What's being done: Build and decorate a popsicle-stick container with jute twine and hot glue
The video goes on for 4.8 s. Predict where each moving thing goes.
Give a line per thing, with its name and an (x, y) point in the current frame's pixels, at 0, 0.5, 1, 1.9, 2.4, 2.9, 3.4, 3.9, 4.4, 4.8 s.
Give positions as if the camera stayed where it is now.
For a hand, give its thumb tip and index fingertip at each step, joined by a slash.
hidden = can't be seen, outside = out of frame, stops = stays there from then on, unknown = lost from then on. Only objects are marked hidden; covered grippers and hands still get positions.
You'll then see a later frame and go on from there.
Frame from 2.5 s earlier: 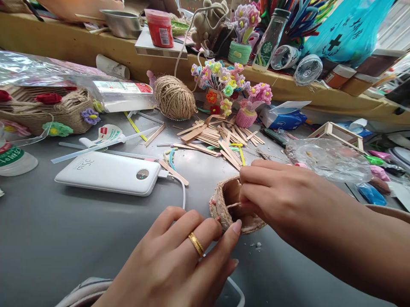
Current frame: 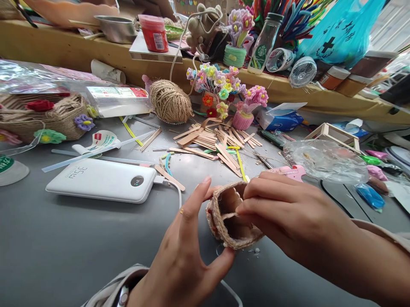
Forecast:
left hand: (221, 237)/(206, 182) (223, 234)/(205, 179) (226, 236)/(206, 178) (221, 235)/(206, 180) (220, 237)/(207, 183) (221, 236)/(207, 182) (224, 237)/(210, 182) (231, 241)/(217, 184) (232, 236)/(235, 201) (234, 242)/(246, 234)
right hand: (245, 211)/(247, 226) (251, 204)/(250, 218) (253, 200)/(250, 214) (247, 201)/(251, 227) (244, 204)/(255, 229) (247, 202)/(250, 226) (246, 210)/(251, 222) (249, 219)/(247, 228) (273, 232)/(251, 222) (280, 249)/(265, 237)

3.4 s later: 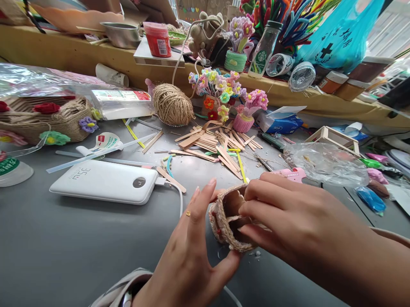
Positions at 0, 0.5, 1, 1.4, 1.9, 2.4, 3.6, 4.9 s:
twine-wrapped popsicle-stick container: (234, 218) (235, 223) (236, 223) (239, 221) (242, 222) (239, 222) (241, 221) (238, 208)
left hand: (225, 239)/(212, 183) (232, 243)/(219, 185) (233, 237)/(238, 202) (235, 244)/(248, 235) (227, 252)/(242, 254) (220, 251)/(238, 247) (220, 244)/(226, 225) (232, 227)/(207, 180)
right hand: (247, 211)/(252, 224) (250, 221)/(249, 230) (275, 233)/(252, 223) (282, 250)/(267, 239) (291, 266)/(268, 250) unknown

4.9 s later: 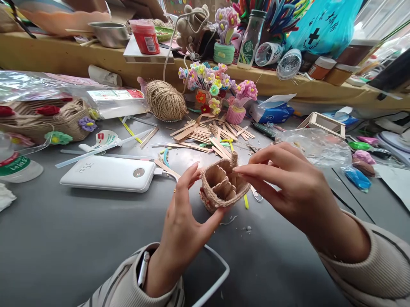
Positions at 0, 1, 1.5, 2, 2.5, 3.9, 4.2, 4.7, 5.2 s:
twine-wrapped popsicle-stick container: (223, 185) (226, 197) (226, 197) (228, 193) (230, 194) (226, 197) stops
wooden popsicle stick: hidden hidden hidden hidden hidden hidden hidden (271, 167) (257, 168)
left hand: (222, 205)/(197, 165) (218, 182)/(216, 186) (218, 180)/(218, 188) (219, 185)/(218, 186) (219, 180)/(217, 187) (210, 181)/(204, 181) (202, 184)/(202, 181) (234, 177)/(242, 154) (235, 178)/(239, 183)
right hand: (248, 177)/(239, 175) (240, 193)/(223, 181) (241, 193)/(223, 182) (272, 192)/(248, 177) (291, 214)/(270, 210) (254, 177)/(248, 178) (257, 177)/(253, 178) (310, 171)/(297, 171) (285, 159)/(282, 159)

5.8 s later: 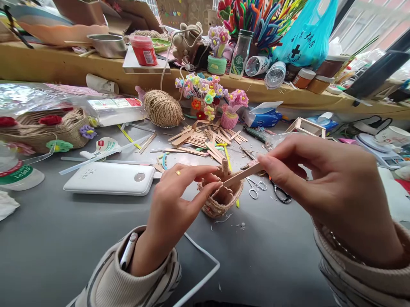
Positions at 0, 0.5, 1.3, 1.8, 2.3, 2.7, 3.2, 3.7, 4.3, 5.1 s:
wooden popsicle stick: (242, 175) (235, 176) (225, 183) (221, 185) (219, 186) hidden hidden hidden hidden hidden
left hand: (215, 183)/(216, 172) (217, 189)/(219, 177) (217, 188)/(220, 176) (219, 188)/(220, 180) (217, 187)/(218, 179) (217, 188)/(218, 180) (218, 188)/(219, 180) (217, 188)/(218, 182) stops
right hand: (263, 160)/(265, 172) (252, 159)/(260, 175) (230, 171)/(237, 181) (231, 181)/(229, 184) (220, 185)/(223, 188) (221, 183)/(226, 190) (225, 185)/(227, 190) (238, 195)/(221, 187) (246, 194)/(225, 187) (246, 193)/(226, 181)

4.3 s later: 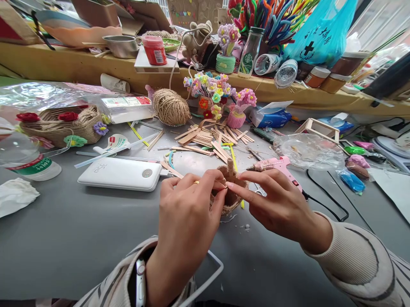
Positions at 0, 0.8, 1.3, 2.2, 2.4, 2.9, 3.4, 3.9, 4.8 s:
twine-wrapped popsicle-stick container: (229, 194) (229, 193) (221, 191) (219, 192) (219, 192) (218, 192) (220, 189) (227, 194) (230, 203)
left hand: (223, 188)/(225, 183) (221, 189)/(224, 183) (187, 165)/(184, 157) (189, 172)/(187, 164) (190, 175)/(187, 164) (191, 179)/(189, 166) (192, 174)/(196, 167) (203, 197)/(210, 181) (224, 186)/(222, 191)
right hand: (252, 195)/(231, 187) (252, 194)/(232, 180) (234, 192)/(227, 186) (221, 181)/(228, 190) (221, 180)/(225, 192) (222, 182)/(218, 193) (231, 177)/(227, 183) (269, 178)/(263, 177) (225, 193)/(223, 189)

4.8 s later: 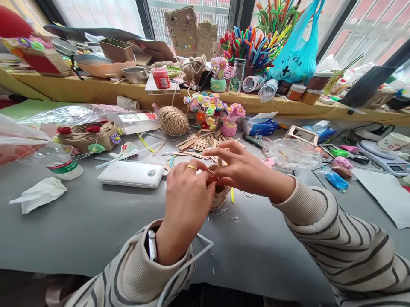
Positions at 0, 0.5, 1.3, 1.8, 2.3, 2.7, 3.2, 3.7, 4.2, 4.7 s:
wooden popsicle stick: hidden hidden (221, 165) (251, 182) (223, 170) (203, 161) (207, 164) (220, 169) (218, 172) (217, 173)
pink hot glue gun: (270, 163) (270, 163) (270, 163) (270, 163) (270, 163) (263, 167) (286, 149) (276, 158) (269, 164) (267, 165)
left hand: (213, 180)/(212, 184) (213, 178)/(214, 180) (211, 180)/(212, 185) (227, 190)/(229, 179) (202, 182)/(209, 174) (183, 172)/(186, 165) (190, 174)/(181, 158) (211, 185)/(197, 162) stops
right hand: (212, 182)/(212, 181) (209, 180)/(211, 181) (227, 154)/(231, 159) (276, 178)/(274, 173) (279, 164)/(277, 161) (264, 170)/(269, 175) (282, 154)/(288, 159) (266, 170)/(281, 163) (261, 175)/(277, 166) (263, 174)/(276, 168)

